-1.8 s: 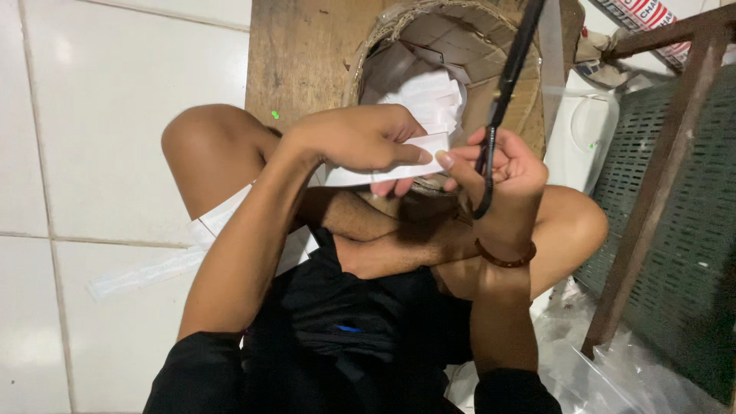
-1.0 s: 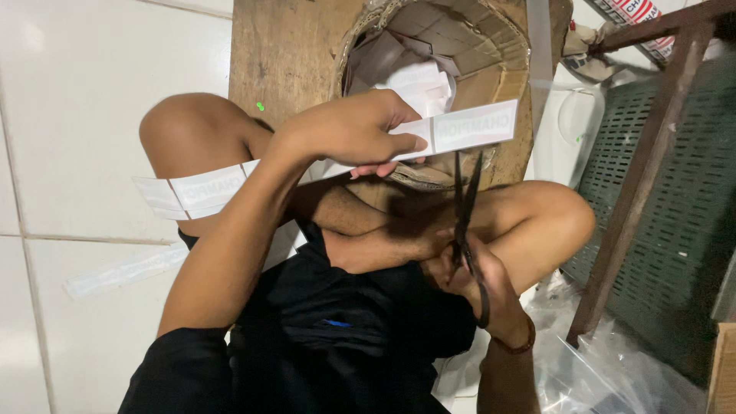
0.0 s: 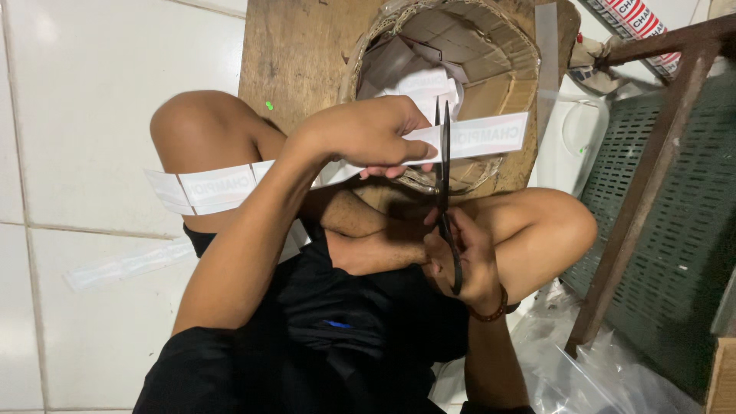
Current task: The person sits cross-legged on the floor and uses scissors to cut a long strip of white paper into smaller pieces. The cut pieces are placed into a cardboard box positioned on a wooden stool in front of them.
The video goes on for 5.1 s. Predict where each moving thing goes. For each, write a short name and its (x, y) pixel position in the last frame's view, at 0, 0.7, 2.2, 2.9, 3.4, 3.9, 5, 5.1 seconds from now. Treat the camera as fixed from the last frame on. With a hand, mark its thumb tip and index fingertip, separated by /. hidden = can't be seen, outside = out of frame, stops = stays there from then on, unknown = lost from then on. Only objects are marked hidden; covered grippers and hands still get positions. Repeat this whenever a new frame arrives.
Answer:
black metal scissors: (444, 201) (462, 192) (441, 210) (440, 205) (442, 204) (461, 188) (481, 233) (457, 236)
white paper label strip: (343, 171) (338, 172) (419, 146) stops
right hand: (429, 240)/(426, 232) (458, 222)/(449, 225) (419, 244)/(414, 242) (424, 240)/(420, 236) (421, 241)/(421, 237) (438, 222)/(436, 223) (470, 249)/(450, 241) (435, 268)/(431, 254)

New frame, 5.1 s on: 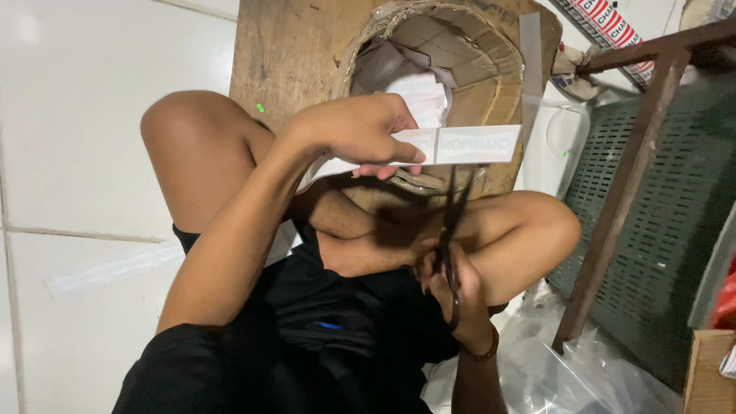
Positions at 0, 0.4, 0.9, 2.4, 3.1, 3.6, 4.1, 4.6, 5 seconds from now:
black metal scissors: (449, 236) (433, 207) (434, 205) (495, 153) (605, 112) (477, 226) (430, 208) (430, 202) (431, 199)
white paper label strip: (414, 143) (415, 145) (413, 143) (399, 151) (413, 152) (412, 145) stops
right hand: (427, 267)/(424, 253) (418, 242)/(410, 235) (418, 241)/(409, 232) (445, 193)/(457, 186) (515, 152)/(548, 150) (471, 233)/(443, 231) (415, 248)/(409, 234) (415, 240)/(406, 228) (410, 241)/(408, 233)

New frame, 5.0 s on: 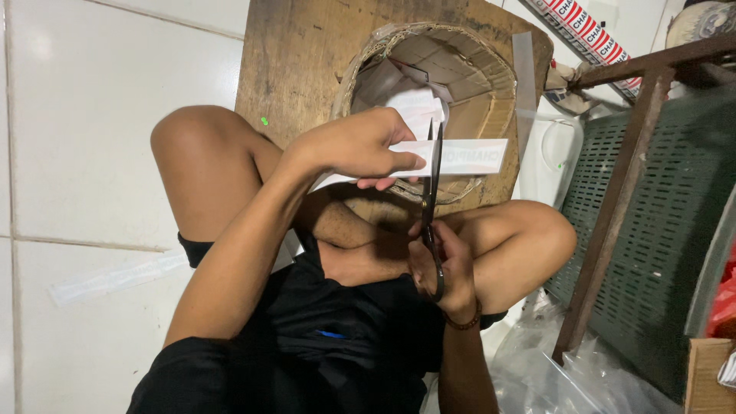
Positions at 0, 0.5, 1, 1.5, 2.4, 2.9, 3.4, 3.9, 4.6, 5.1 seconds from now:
black metal scissors: (429, 209) (433, 207) (504, 122) (536, 112) (443, 240) (426, 219) (426, 215) (424, 211) (434, 205) (458, 209)
white paper label strip: (408, 153) (402, 156) (390, 171) (406, 166) (415, 155) (408, 157) (406, 155) (406, 154) (393, 158) (371, 119)
left hand: (413, 174)/(405, 191) (412, 175)/(404, 192) (418, 180)/(411, 195) (417, 191)/(408, 204) (424, 181)/(410, 182) (418, 182)/(415, 158) (419, 185)/(410, 159) (421, 183)/(410, 155) (424, 175)/(414, 152) (371, 119)/(379, 108)
right hand: (409, 249)/(407, 242) (408, 246)/(411, 242) (430, 166)/(461, 158) (456, 165)/(489, 150) (430, 278)/(419, 256) (417, 262)/(406, 251) (413, 254)/(408, 255) (411, 256)/(408, 250) (417, 249)/(409, 242) (437, 257)/(432, 250)

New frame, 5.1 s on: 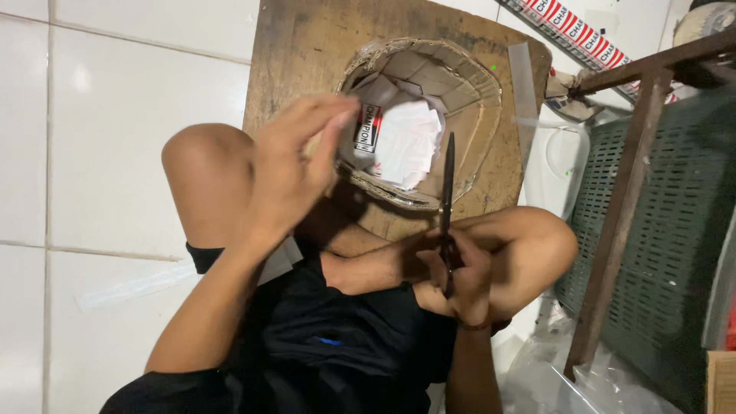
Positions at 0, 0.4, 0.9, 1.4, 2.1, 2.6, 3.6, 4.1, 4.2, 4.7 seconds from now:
black metal scissors: (446, 215) (387, 287) (364, 290) (336, 305) (357, 343) stops
long white paper label strip: (281, 260) (271, 267) (258, 259) (212, 265) (216, 282) (221, 282) (213, 288) (295, 281) (301, 285) (287, 291)
red and black printed Champion label strip: hidden hidden hidden hidden hidden hidden (324, 235) (222, 246) (201, 248) (93, 260)
left hand: (347, 129)/(357, 119) (286, 292)/(263, 250) (278, 274)/(269, 245) (269, 276)/(244, 228) (334, 303)/(327, 252) (328, 302)/(336, 241) (294, 245)/(331, 216) unknown
right hand: (428, 263)/(425, 257) (411, 321)/(416, 292) (388, 328)/(387, 293) (377, 310)/(375, 290) (353, 269)/(353, 252) (342, 265)/(342, 251) (338, 265)/(320, 262) (426, 296)/(410, 277) (406, 316)/(409, 290) (400, 312)/(384, 293)

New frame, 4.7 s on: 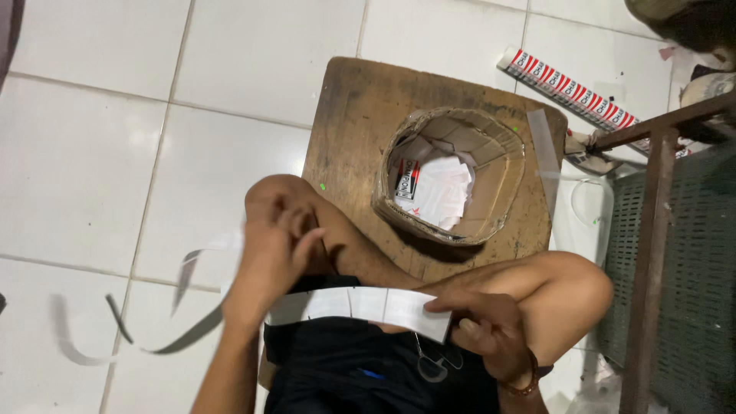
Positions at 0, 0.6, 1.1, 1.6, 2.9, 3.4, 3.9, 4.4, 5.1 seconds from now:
black metal scissors: (428, 354) (428, 354) (428, 354) (428, 354) hidden hidden (457, 340) (488, 261) (472, 243)
long white paper label strip: (351, 304) (392, 269) (335, 256) (390, 240) (388, 217) (385, 220) (379, 226) stops
red and black printed Champion label strip: (190, 276) (228, 296) stops
left hand: (317, 241)/(305, 223) (423, 278)/(427, 288) (243, 306)/(229, 319) (451, 235)/(448, 224) (450, 197)/(444, 211) (450, 195)/(449, 207) (446, 199)/(446, 215) (453, 210)/(448, 226) (453, 214)/(451, 231)
right hand: (449, 328)/(433, 310) (461, 226)/(459, 223) (473, 208)/(470, 199) (468, 196)/(466, 188) unknown

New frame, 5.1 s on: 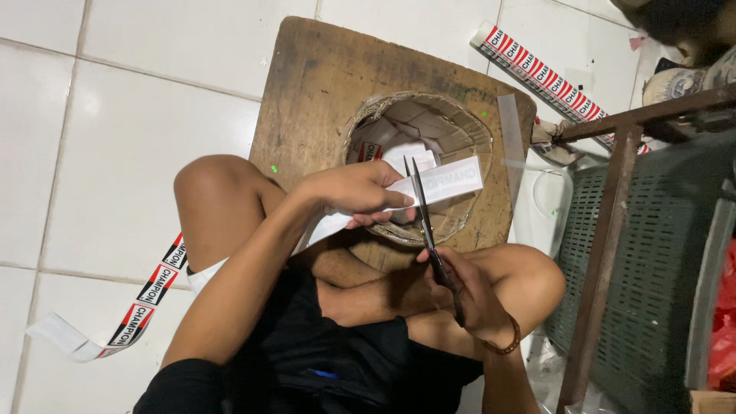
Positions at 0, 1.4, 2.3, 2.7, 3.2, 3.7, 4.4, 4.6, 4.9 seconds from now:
black metal scissors: (430, 244) (428, 242) (431, 239) (474, 188) (486, 147) (471, 255) (406, 258) stops
long white paper label strip: (331, 224) (328, 225) (326, 225) (326, 225) (321, 218) (309, 219) stops
left hand: (412, 210)/(409, 229) (411, 210)/(402, 230) (412, 207)/(402, 227) (410, 220)/(404, 235) (395, 216)/(369, 236) (385, 210)/(379, 227) (384, 218)/(380, 232) stops
right hand: (430, 288)/(422, 269) (431, 292)/(423, 271) (424, 286)/(426, 272) (446, 239)/(456, 229) (438, 191)/(463, 180) (491, 348)/(442, 269) (399, 308)/(388, 280) (394, 285)/(387, 281) (394, 289)/(390, 282)

